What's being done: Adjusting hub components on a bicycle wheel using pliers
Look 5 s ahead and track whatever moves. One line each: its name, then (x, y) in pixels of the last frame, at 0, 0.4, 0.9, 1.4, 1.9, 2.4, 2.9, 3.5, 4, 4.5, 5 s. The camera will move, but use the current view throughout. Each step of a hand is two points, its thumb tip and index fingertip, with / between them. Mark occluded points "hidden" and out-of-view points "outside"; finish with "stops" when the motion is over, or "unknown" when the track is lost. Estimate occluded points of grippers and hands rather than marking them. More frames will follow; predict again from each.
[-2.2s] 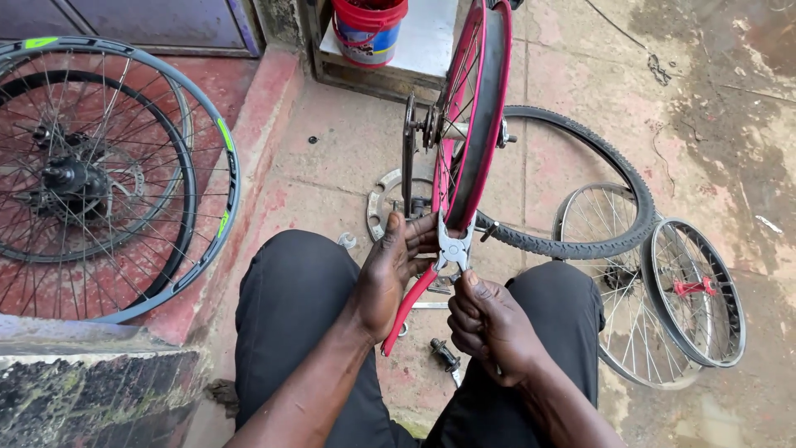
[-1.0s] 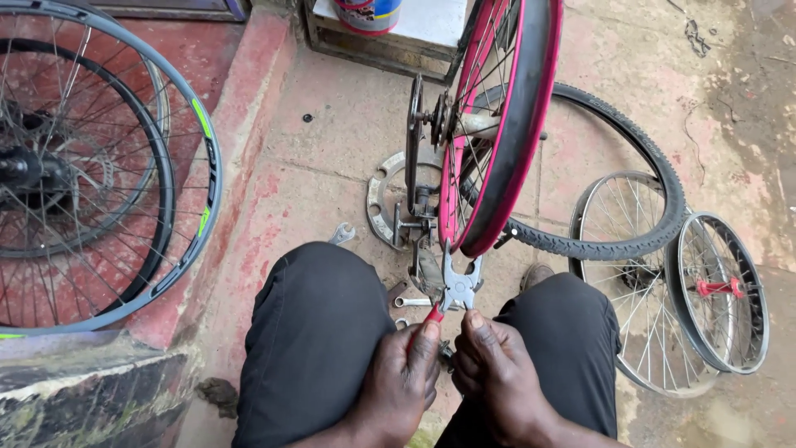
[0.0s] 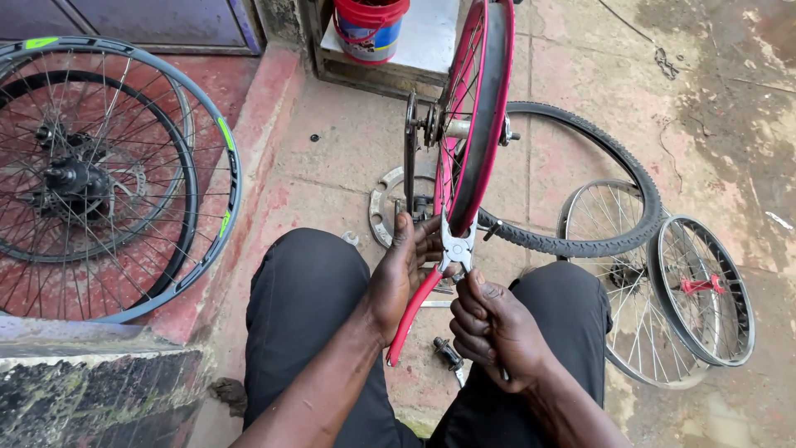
red-handled pliers: (451, 264) (447, 271) (452, 272) (456, 262) (453, 266) (464, 279) (573, 272) (506, 291) (453, 290) (465, 256) (457, 264)
left hand: (399, 217)/(449, 216) (445, 279)/(438, 312) (448, 277)/(434, 309) (408, 217)/(458, 220) (397, 217)/(458, 212) (401, 217)/(451, 215) (461, 185)/(462, 170) (457, 194)/(459, 191) (458, 201)/(460, 174) (458, 214)/(467, 190) (449, 233)/(470, 214)
right hand: (471, 271)/(486, 316) (465, 280)/(479, 321) (467, 285)/(483, 321) (478, 271)/(494, 313) (473, 274)/(489, 319) (488, 293)/(499, 333) (585, 288)/(558, 331) (516, 298)/(496, 334) (474, 331)/(416, 318) (487, 291)/(426, 276) (483, 303)/(418, 283)

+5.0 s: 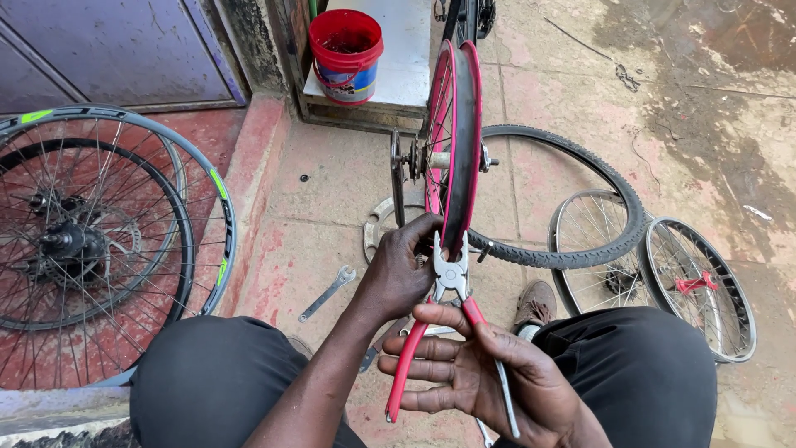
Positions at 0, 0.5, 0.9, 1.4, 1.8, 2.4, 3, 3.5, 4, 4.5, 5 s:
red-handled pliers: (449, 291) (461, 283) (459, 292) (476, 216) (420, 184) (445, 141) (521, 342) (562, 300) (576, 289) (473, 322) (467, 257)
small metal ring spoke key: (407, 360) (407, 360) (407, 360) (407, 360) (407, 360) (407, 360) (407, 360) (407, 360) (407, 360) (407, 360) (443, 323)
left hand: (440, 260)/(458, 240) (436, 257)/(453, 245) (447, 266)/(453, 254) (452, 304)/(460, 334) (464, 318)/(481, 317) (470, 326)/(481, 314) (429, 197)/(446, 160) (360, 226)/(381, 236) (396, 219)/(408, 224) (414, 205)/(429, 222) (395, 182)/(425, 190)
right hand: (478, 328)/(414, 314) (489, 302)/(426, 301) (469, 323)/(453, 320) (466, 324)/(459, 347) (467, 321)/(485, 354) (464, 323)/(469, 350) (518, 322)/(516, 359) (575, 282)/(564, 321) (569, 294)/(557, 299) (474, 313)/(470, 328) (407, 365)/(406, 353)

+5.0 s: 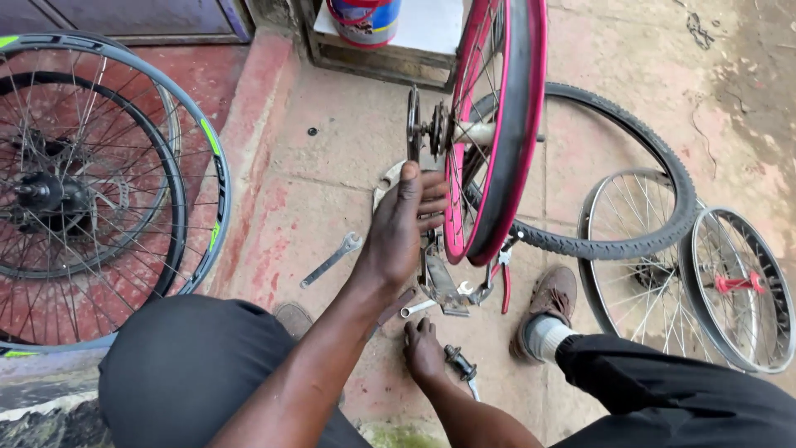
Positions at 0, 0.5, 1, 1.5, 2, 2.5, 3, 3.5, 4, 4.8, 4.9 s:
small metal ring spoke key: (452, 327) (497, 289) (590, 270) hidden hidden hidden hidden hidden hidden hidden hidden
left hand: (408, 170)/(446, 174) (431, 174)/(442, 178) (403, 178)/(440, 180) (441, 221)/(474, 168) (391, 216)/(389, 206) (412, 238)/(394, 222) (411, 213)/(421, 201) (416, 213)/(421, 193) (424, 209)/(427, 194) (435, 194)/(445, 188) (444, 197)/(457, 193)
right hand: (409, 345)/(409, 333) (521, 290)/(512, 291) (607, 219)/(600, 213) (483, 258)/(498, 243) (469, 262)/(471, 252) (470, 262)/(469, 248) (472, 267)/(470, 254) (482, 281)/(503, 260) (471, 271)/(489, 270) (470, 276)/(484, 264) (470, 272)/(482, 261)

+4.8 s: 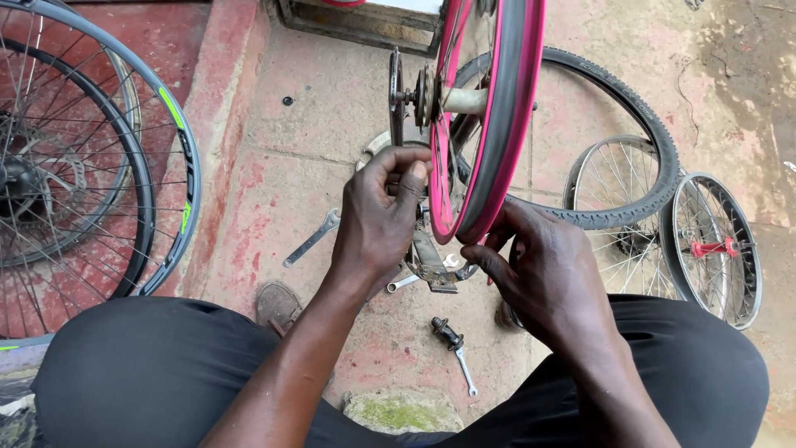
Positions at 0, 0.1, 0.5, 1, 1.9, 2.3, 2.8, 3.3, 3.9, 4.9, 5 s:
pink-rimmed bicycle wheel: (483, 101) (484, 101) (486, 102) (483, 100) (483, 100) (485, 100) (481, 92) (484, 102) (496, 99) stops
left hand: (424, 164)/(433, 157) (433, 167)/(446, 162) (437, 160)/(464, 141) (430, 168)/(439, 166) (427, 160)/(450, 160) (450, 183)/(445, 170) (441, 182)/(443, 169) (427, 174)/(435, 150) (438, 183)/(441, 160) stops
right hand: (461, 251)/(476, 238) (461, 246)/(475, 235) (461, 254)/(480, 239) (462, 262)/(475, 242) (464, 260)/(477, 237) (476, 251)/(481, 226) (465, 201)/(473, 184) (474, 198)/(480, 187) (456, 197)/(469, 179) (448, 197)/(464, 183) (470, 199)/(485, 185)

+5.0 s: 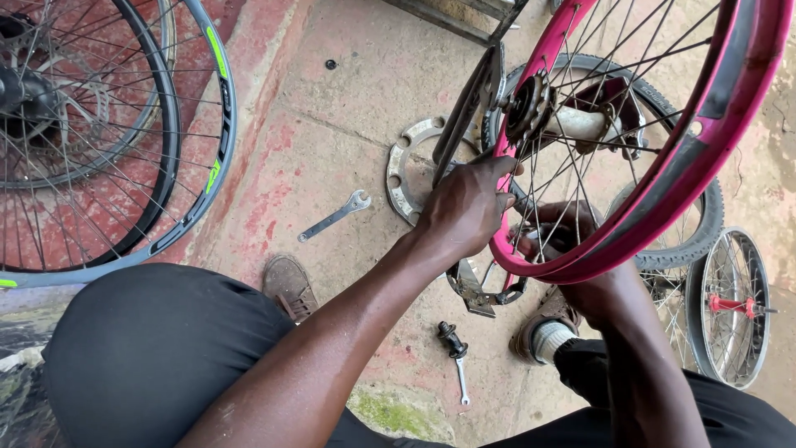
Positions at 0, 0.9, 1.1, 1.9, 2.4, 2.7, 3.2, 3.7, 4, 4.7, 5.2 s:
small metal ring spoke key: (522, 230) (510, 221) (511, 218) (510, 219) (514, 217) (513, 216) (513, 214) (506, 218) (508, 216) (513, 206) (510, 213)
left hand: (506, 199)/(511, 173) (507, 195)/(516, 172) (507, 199)/(516, 177) (507, 202)/(517, 184) (511, 201)/(520, 182) (510, 203)/(518, 183) (512, 203)/(522, 185) (497, 208)/(504, 190) (496, 203)/(503, 200) (510, 213)/(509, 199) (499, 215)/(512, 197)
right hand: (541, 229)/(558, 216) (512, 210)/(529, 204) (519, 214)/(533, 203) (521, 214)/(530, 202) (512, 212)/(524, 202) (517, 209)/(525, 203) (517, 210)/(524, 202) (521, 225)/(527, 215) (525, 228)/(529, 215) (522, 226)/(522, 215) (514, 223)/(517, 213)

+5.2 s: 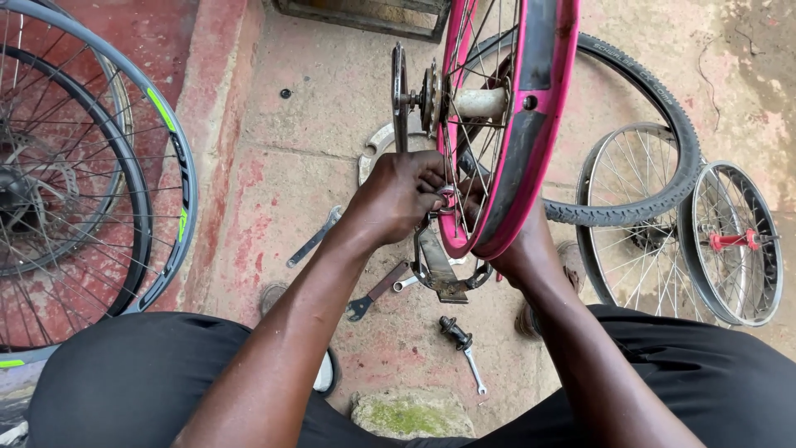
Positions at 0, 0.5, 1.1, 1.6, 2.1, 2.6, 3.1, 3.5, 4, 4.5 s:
pink-rimmed bicycle wheel: (500, 103) (501, 103) (499, 102) (498, 103) (498, 102) (500, 100) (512, 93) (514, 93) (514, 91) (508, 97)
small metal ring spoke key: (446, 198) (446, 195) (444, 203) (446, 209) (454, 204) (463, 209) (462, 195) (457, 192) (455, 199) (460, 200)
left hand: (436, 202)/(445, 182) (438, 191)/(444, 185) (437, 203)/(446, 196) (433, 207)/(453, 205) (442, 202)/(445, 186) (434, 187)/(438, 177) (438, 178)/(448, 174) (442, 180)/(449, 186) (446, 181)/(452, 184) (435, 192)/(446, 187)
right hand: (457, 206)/(458, 196) (455, 205)/(459, 193) (458, 207)/(458, 194) (456, 223)/(465, 217) (457, 214)/(471, 197) (475, 223)/(481, 194) (462, 200)/(468, 183) (454, 200)/(464, 181) (452, 214)/(475, 190) (460, 202)/(467, 187)

